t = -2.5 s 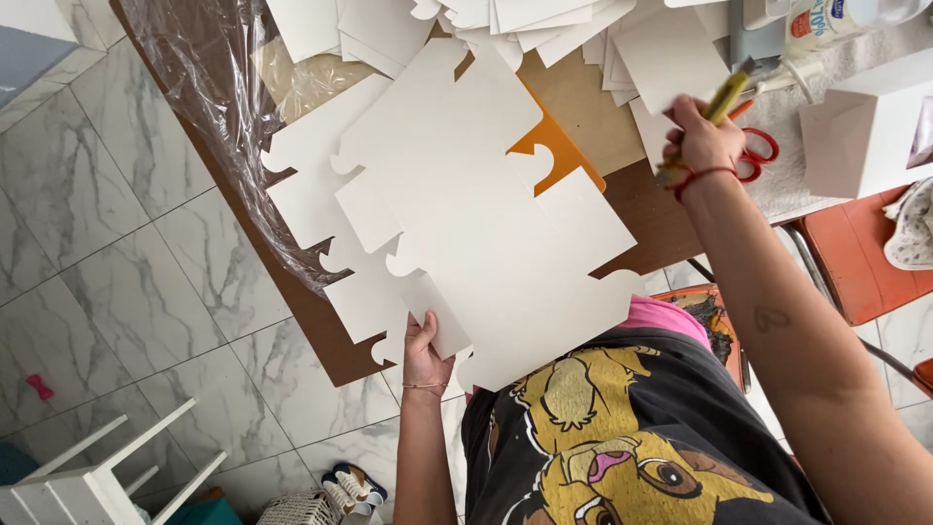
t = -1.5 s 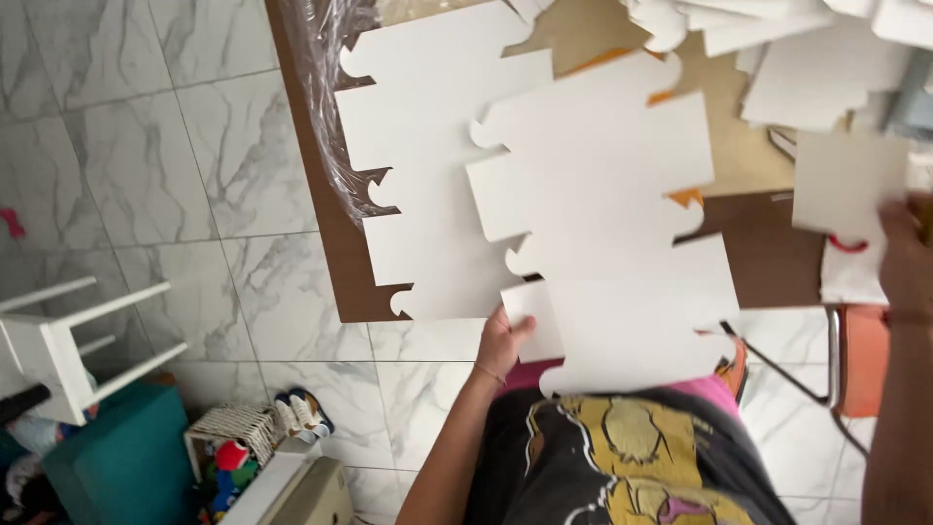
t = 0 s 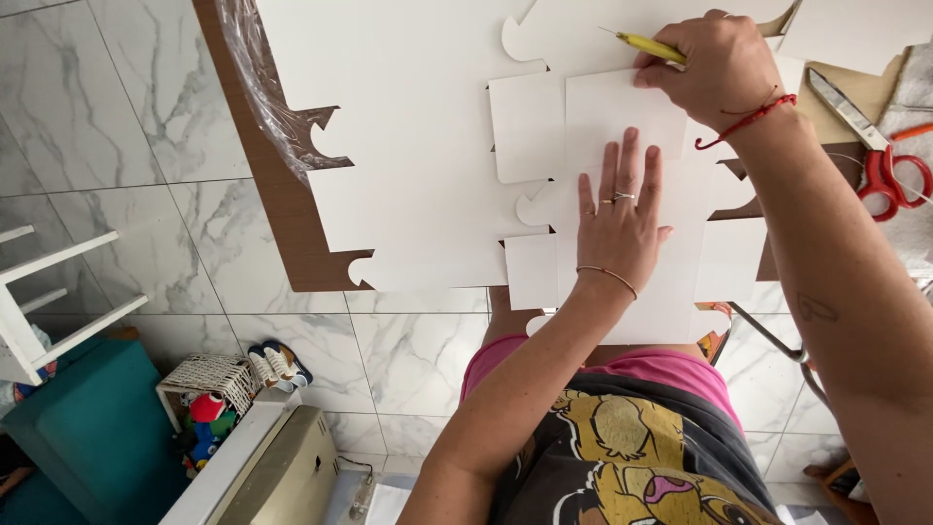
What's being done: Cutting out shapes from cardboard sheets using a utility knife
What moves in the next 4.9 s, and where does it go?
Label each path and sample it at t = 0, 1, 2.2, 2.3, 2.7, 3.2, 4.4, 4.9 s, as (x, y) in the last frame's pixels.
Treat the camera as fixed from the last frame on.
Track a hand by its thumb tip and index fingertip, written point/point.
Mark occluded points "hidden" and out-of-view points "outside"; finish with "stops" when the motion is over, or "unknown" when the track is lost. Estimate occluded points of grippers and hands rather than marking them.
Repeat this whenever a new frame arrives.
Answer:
white die-cut cardboard sheet with hooked tabs: (627, 182) (627, 182) (627, 182) (627, 182) (627, 182) (627, 182) (640, 165) (645, 171)
white die-cut cardboard sheet with hooked tabs: (408, 124) (408, 124) (408, 124) (408, 124) (408, 124) (408, 124) (405, 101) (410, 104)
small white rectangular card template: (624, 124) (624, 122) (628, 116) (628, 116) (628, 116) (628, 116) (628, 111) (639, 110)
yellow utility knife: (668, 54) (661, 54) (827, 195) (831, 195) (835, 205) stops
left hand: (666, 233)/(653, 149) (661, 234)/(646, 146) (657, 232)/(661, 147) (657, 233)/(661, 147) (657, 236)/(664, 149) (646, 220)/(643, 157) (459, 197)/(398, 157) (385, 199)/(301, 171)
right hand: (639, 78)/(645, 67) (639, 72)/(660, 65) (816, 204)/(853, 176) (827, 196)/(863, 174) (810, 150)/(832, 127) (677, 131)/(710, 75) (674, 129)/(706, 68) (703, 129)/(749, 73)

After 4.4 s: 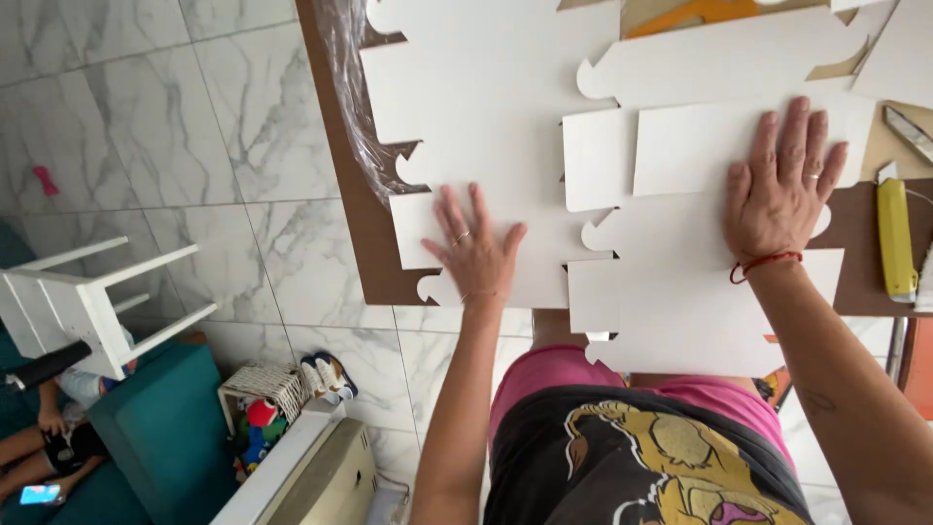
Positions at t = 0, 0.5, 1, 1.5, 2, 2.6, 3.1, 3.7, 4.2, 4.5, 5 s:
white die-cut cardboard sheet with hooked tabs: (703, 197) (709, 203) (696, 207) (677, 225) (675, 215) (670, 202) (670, 202) (670, 202) (690, 195) (674, 194) (674, 194)
white die-cut cardboard sheet with hooked tabs: (481, 139) (481, 141) (461, 147) stops
small white rectangular card template: (694, 149) (706, 148) (706, 148) (668, 152) (653, 157) (647, 155) (647, 155) (647, 155) (664, 145) stops
yellow and black pencil: hidden hidden hidden hidden hidden hidden (779, 12) (833, 200) (841, 179) (843, 172) (763, 176)
left hand: (524, 224)/(471, 186) (455, 224)/(384, 198) (428, 213)/(421, 193) (600, 215)/(611, 186) (600, 215)/(611, 186) (594, 208)/(608, 183) (585, 212)/(607, 187) (570, 205)/(565, 173) (573, 206)/(561, 170) (569, 208)/(574, 173) (581, 209)/(597, 172)
right hand: (739, 165)/(771, 110) (768, 165)/(816, 115) (832, 176)/(891, 149) (738, 223)/(750, 194) (875, 181)/(898, 198) outside (804, 4)/(802, 19) (816, 171)/(838, 143) (828, 156)/(847, 121) (831, 155)/(848, 120) (728, 174)/(728, 150)

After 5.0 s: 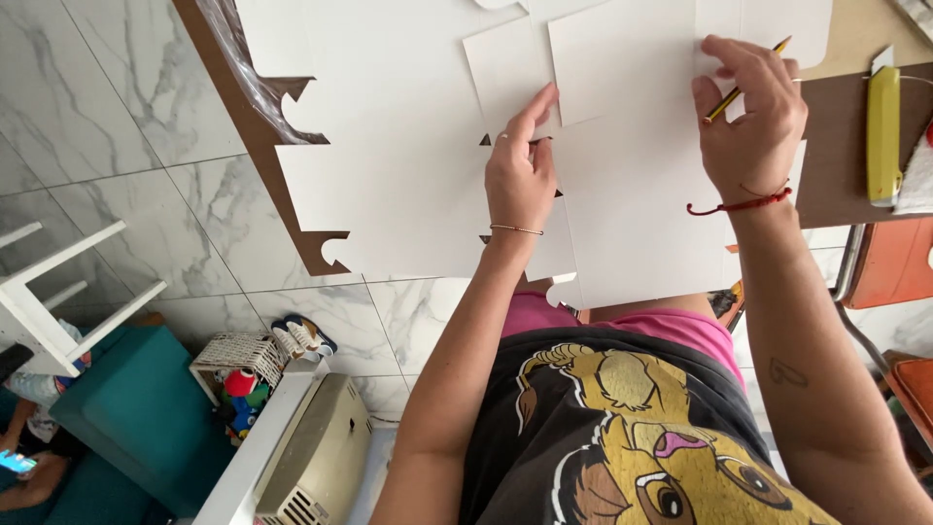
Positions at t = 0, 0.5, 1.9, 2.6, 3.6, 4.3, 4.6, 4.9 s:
yellow and black pencil: (746, 80) (741, 83) (738, 80) (739, 83) (734, 81) (774, 47) (744, 14) (734, 22)
left hand: (534, 143)/(550, 94) (535, 146)/(549, 94) (535, 146)/(552, 96) (552, 135)/(559, 80) (574, 123)/(576, 72) (669, 76)/(673, 21) (644, 74)/(682, 14) (640, 74)/(682, 16)
right hand: (704, 81)/(706, 50) (691, 86)/(701, 49) (694, 78)/(699, 45) (694, 77)/(702, 43) (690, 76)/(696, 37) (831, 11)/(753, 23) (745, 14)/outside (731, 16)/(729, 3)

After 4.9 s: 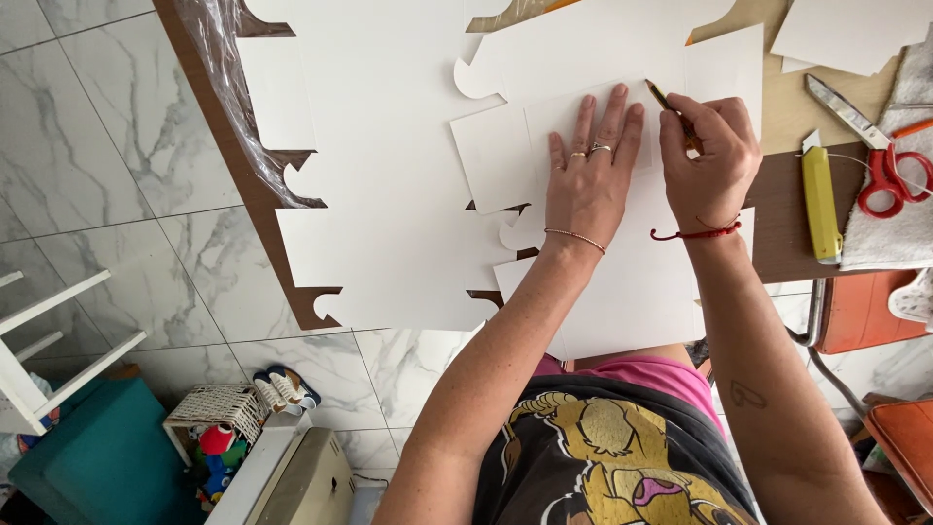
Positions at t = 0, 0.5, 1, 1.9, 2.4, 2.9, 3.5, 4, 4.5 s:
yellow and black pencil: (676, 115) (688, 182) (683, 116) (622, 215) (601, 214) (712, 181) (585, 105) (657, 91) (533, 173)
left hand: (604, 151)/(634, 108) (607, 151)/(635, 107) (603, 153)/(638, 109) (539, 127)/(610, 125) (544, 143)/(612, 132) (544, 170)/(619, 136) (563, 184)/(601, 147) (601, 166)/(619, 132) (600, 195)/(612, 154)
right hand: (673, 110)/(670, 101) (684, 170)/(677, 164) (677, 102)/(672, 92) (609, 211)/(608, 201) (588, 208)/(586, 201) (706, 168)/(701, 166) (578, 109)/(563, 103) (652, 80)/(648, 80) (536, 170)/(548, 180)

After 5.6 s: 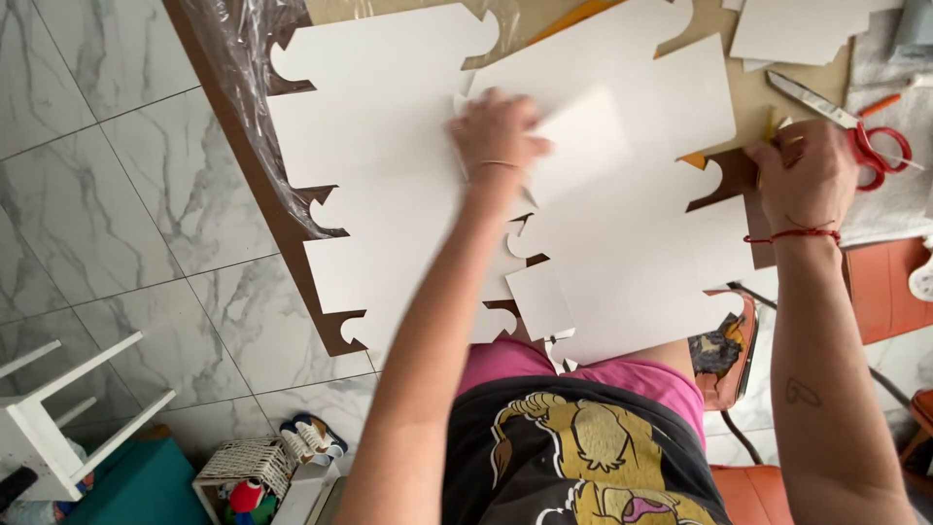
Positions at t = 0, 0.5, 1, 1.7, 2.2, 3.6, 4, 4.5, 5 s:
white die-cut cardboard sheet with hooked tabs: (609, 182) (609, 182) (619, 183) (630, 170) stops
small white rectangular card template: (571, 141) (363, 160) stops
yellow utility knife: (792, 139) (843, 180) (773, 116) (786, 74) (663, 122) (658, 113) (666, 133) (686, 161) (715, 178)
left hand: (541, 146)/(531, 130) (455, 216)/(440, 207) (500, 213)/(492, 236) (519, 219)/(499, 232) (618, 160)/(624, 90) (611, 163)/(619, 95) stops
right hand: (755, 146)/(782, 142) (820, 189)/(826, 186) (750, 119)/(731, 127) (783, 91)/(769, 94) (665, 129)/(660, 85) (672, 139)/(688, 151) (678, 161)/(694, 173) (691, 190)/(705, 205) (694, 200)/(707, 215)

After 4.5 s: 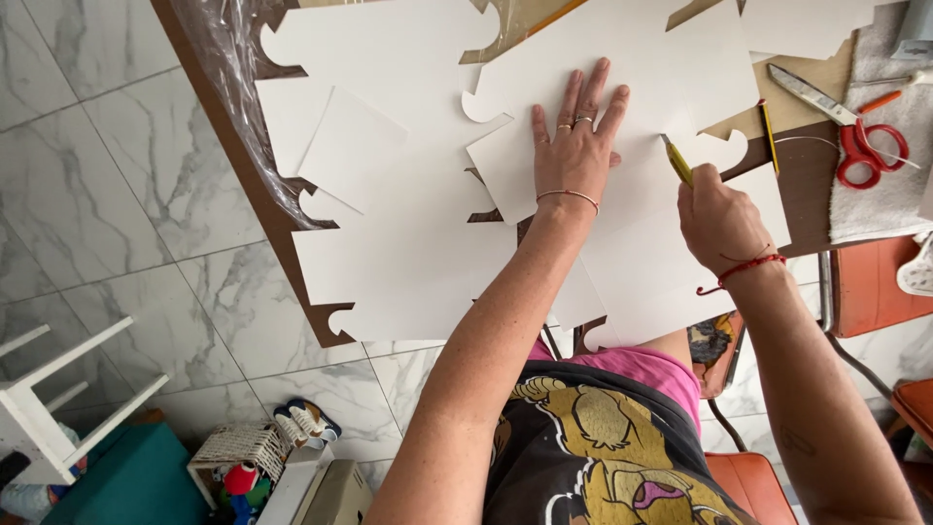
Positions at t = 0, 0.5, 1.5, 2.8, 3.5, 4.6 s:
white die-cut cardboard sheet with hooked tabs: (621, 168) (621, 168) (709, 160) (720, 129) stops
yellow utility knife: (684, 171) (686, 180) outside (658, 153) (658, 187) (668, 238)
left hand: (608, 158)/(620, 90) (604, 160)/(620, 91) (495, 170)/(491, 184) (612, 187)/(624, 109) stops
right hand: (686, 186)/(699, 202) (689, 195)/(701, 211) outside (662, 174)/(666, 122) (665, 211)/(669, 163) (671, 265)/(675, 219)

